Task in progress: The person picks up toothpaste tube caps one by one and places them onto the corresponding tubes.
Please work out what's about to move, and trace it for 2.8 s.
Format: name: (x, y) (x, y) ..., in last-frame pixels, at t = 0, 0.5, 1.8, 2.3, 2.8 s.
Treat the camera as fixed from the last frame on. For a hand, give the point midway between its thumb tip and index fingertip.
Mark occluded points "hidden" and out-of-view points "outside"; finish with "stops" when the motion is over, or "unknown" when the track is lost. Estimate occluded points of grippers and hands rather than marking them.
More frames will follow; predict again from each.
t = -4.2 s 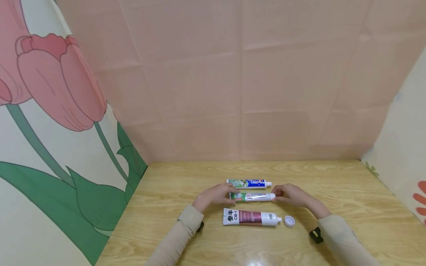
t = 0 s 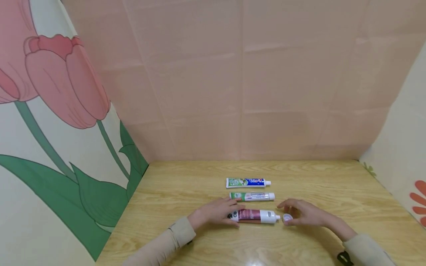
wide pale lavender toothpaste cap: (288, 219) (287, 218) (286, 211) (285, 208) (285, 206)

